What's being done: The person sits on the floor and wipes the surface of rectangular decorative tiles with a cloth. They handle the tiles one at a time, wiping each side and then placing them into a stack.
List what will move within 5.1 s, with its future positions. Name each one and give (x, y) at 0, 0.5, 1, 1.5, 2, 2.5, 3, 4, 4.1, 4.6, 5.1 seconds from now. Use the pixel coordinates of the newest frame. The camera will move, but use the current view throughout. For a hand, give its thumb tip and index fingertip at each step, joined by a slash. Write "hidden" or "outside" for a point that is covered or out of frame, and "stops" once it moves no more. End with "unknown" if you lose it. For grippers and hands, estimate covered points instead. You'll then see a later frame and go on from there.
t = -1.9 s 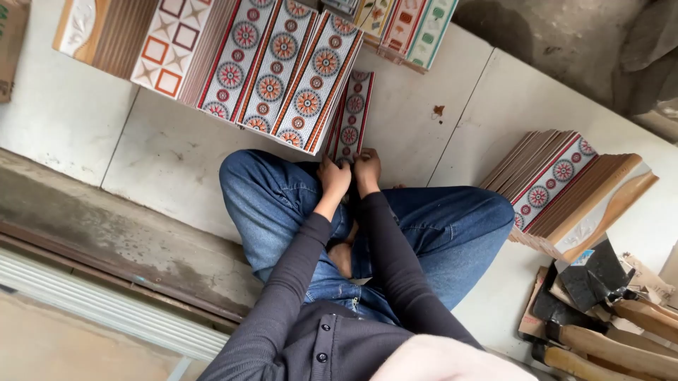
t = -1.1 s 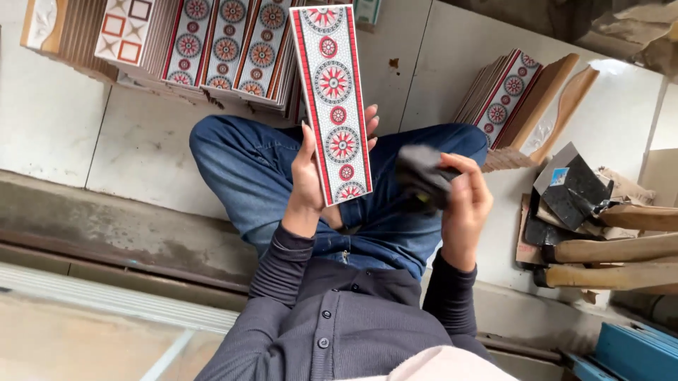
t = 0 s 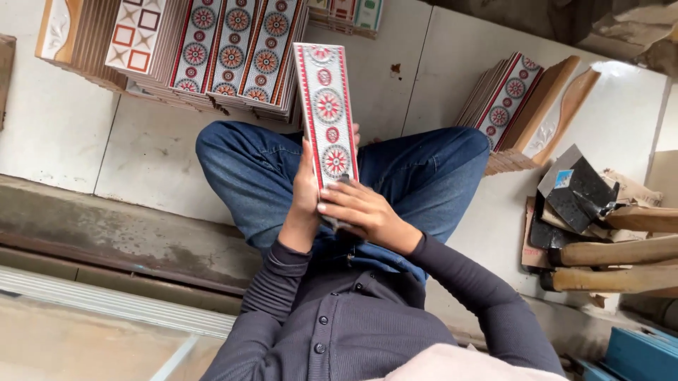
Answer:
red and white medallion tile: (332, 127) (341, 129) (330, 130) (349, 156) (359, 170) (357, 165) (360, 155) (326, 115) (331, 116) (332, 103) (321, 103)
gray and green cloth: (344, 206) (348, 198) (349, 167) (372, 151) (367, 102) (372, 139) (381, 84) (337, 178) (347, 161) (345, 168) (357, 180)
left hand: (304, 142)/(334, 121) (313, 145)/(343, 126) (314, 152)/(310, 117) (351, 210)/(342, 158) (359, 225)/(353, 150) (348, 216)/(353, 154) (356, 205)/(349, 132) (292, 125)/(331, 107) (296, 125)/(335, 105) (299, 117)/(328, 92) (286, 117)/(314, 87)
right hand: (335, 227)/(319, 209) (338, 207)/(324, 197) (329, 181)/(322, 160) (354, 189)/(329, 175) (355, 126)/(340, 104) (359, 170)/(333, 160) (368, 105)/(359, 83) (339, 205)/(317, 184) (346, 171)/(327, 158) (340, 173)/(328, 162) (358, 183)/(342, 171)

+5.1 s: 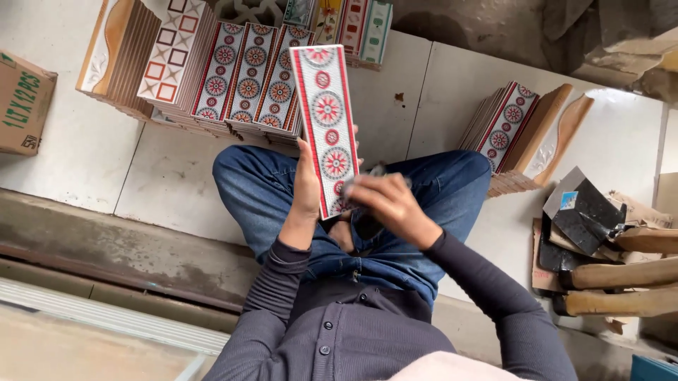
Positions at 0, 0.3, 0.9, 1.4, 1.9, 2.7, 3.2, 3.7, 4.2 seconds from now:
red and white medallion tile: (329, 129) (332, 141) (350, 170) (357, 173) (364, 173) (337, 149) (348, 157) (338, 153) (332, 159)
gray and green cloth: (362, 198) (367, 189) (401, 142) (364, 158) (381, 122) (347, 199) (361, 208) (360, 230) (366, 201)
left hand: (297, 141)/(323, 115) (301, 147)/(335, 130) (358, 203)/(349, 160) (369, 213)/(360, 170) (375, 210)/(359, 160) (310, 156)/(340, 142) (316, 163)/(361, 155) (311, 159)/(344, 148) (309, 159)/(340, 153)
right hand: (363, 201)/(349, 190) (364, 205)/(346, 203) (392, 137)/(380, 111) (349, 171)/(340, 172) (372, 117)/(371, 97) (338, 221)/(321, 207) (346, 198)/(337, 186) (346, 231)/(334, 222) (353, 217)/(340, 211)

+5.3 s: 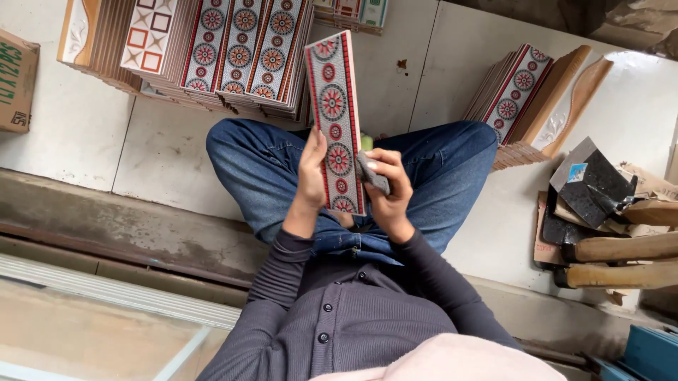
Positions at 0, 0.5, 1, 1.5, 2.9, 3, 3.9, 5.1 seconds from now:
red and white medallion tile: (335, 124) (337, 137) (326, 126) (347, 152) (306, 116) (336, 125) (345, 108) (511, 91)
gray and green cloth: (371, 169) (332, 172) (324, 190) (367, 94) (368, 174) (338, 162) (358, 215) (451, 162)
left hand: (322, 132)/(330, 113) (306, 156)/(324, 120) (298, 149)/(325, 107) (326, 175)/(344, 146) (279, 123)/(313, 98) (292, 132)/(325, 110) (317, 104)/(354, 89) (507, 75)/(503, 67)
right hand: (365, 179)/(369, 166) (330, 173)/(326, 167) (318, 199)/(315, 187) (361, 70)/(367, 58) (345, 196)/(342, 193) (345, 191)/(331, 175) (394, 210)/(374, 208) (500, 138)/(491, 136)

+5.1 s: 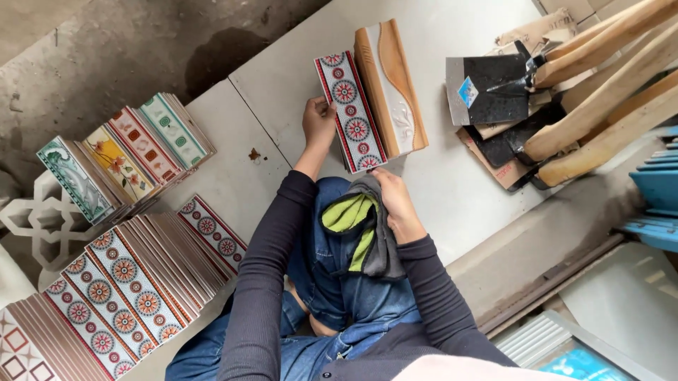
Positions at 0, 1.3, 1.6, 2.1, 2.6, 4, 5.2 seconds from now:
red and white medallion tile: (216, 236) (216, 236) (216, 236) (216, 233) (162, 238) (209, 350) (228, 341)
gray and green cloth: (362, 225) (299, 260) (261, 286) (269, 267) (238, 293) outside outside
left hand: (334, 104)/(325, 98) (268, 202)/(259, 189) (232, 263)/(223, 264) (240, 266)/(234, 264) (159, 303)/(185, 293) outside/(209, 350) outside/(246, 351)
right hand: (378, 170)/(371, 169) (276, 223)/(271, 220) (225, 266)/(231, 253) (240, 249)/(251, 238) (210, 270)/(208, 264) outside outside

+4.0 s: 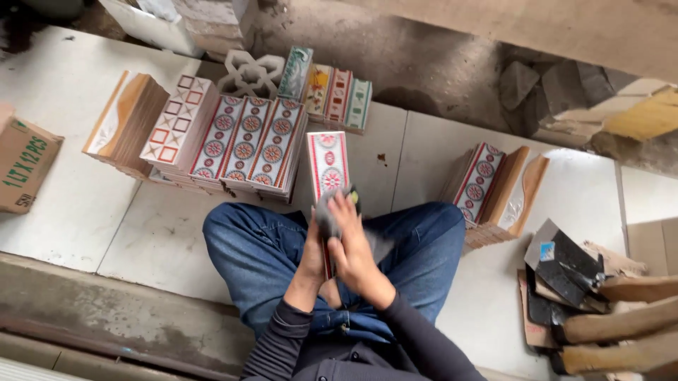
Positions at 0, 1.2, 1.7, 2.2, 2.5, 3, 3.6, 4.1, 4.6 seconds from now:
red and white medallion tile: (333, 199) (350, 205) (358, 218) (344, 224) (341, 211) (320, 189) (312, 183) (339, 209) (350, 219)
gray and green cloth: (339, 217) (351, 188) (364, 167) (336, 193) (333, 202) (329, 206) (328, 219) (346, 202) (359, 183)
left hand: (317, 205)/(342, 195) (329, 221)/(351, 221) (345, 239)/(358, 217) (311, 226)/(346, 219) (319, 219)/(352, 217) (298, 203)/(332, 194) (302, 182)/(332, 181) (333, 217)/(357, 214) (351, 241)/(361, 233)
right hand: (331, 236)/(329, 201) (346, 217)/(357, 176) (365, 184)/(365, 153) (327, 233)/(320, 206) (325, 244)/(316, 219) (324, 233)/(321, 206) (318, 257)/(317, 222) (343, 206)/(345, 173) (338, 180)/(327, 157)

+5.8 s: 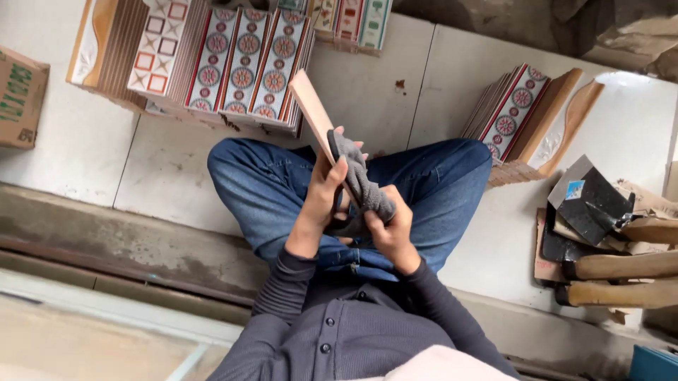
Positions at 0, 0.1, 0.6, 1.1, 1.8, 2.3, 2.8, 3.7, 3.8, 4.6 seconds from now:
red and white medallion tile: (331, 146) (328, 147) (325, 153) (353, 125) (336, 138) (337, 133) (333, 136) (346, 168) (348, 167) (308, 127)
gray and green cloth: (360, 188) (361, 202) (341, 126) (363, 175) (366, 189) (333, 165) (336, 167) (366, 120) (341, 145) (333, 195)
left hand: (344, 158)/(337, 128) (332, 159)/(347, 131) (319, 152)/(343, 142) (365, 170)/(342, 112) (307, 145)/(326, 117) (314, 149)/(341, 137) (306, 130)/(347, 124) (338, 171)/(362, 153) (328, 170)/(348, 154) (279, 134)/(300, 105)
right hand: (365, 208)/(371, 206) (375, 226)/(378, 207) (334, 160)/(339, 123) (334, 210)/(354, 169) (342, 231)/(348, 195) (320, 198)/(325, 166) (327, 202)/(334, 168) (353, 149)/(357, 118) (339, 166)/(337, 140) (333, 216)/(330, 192)

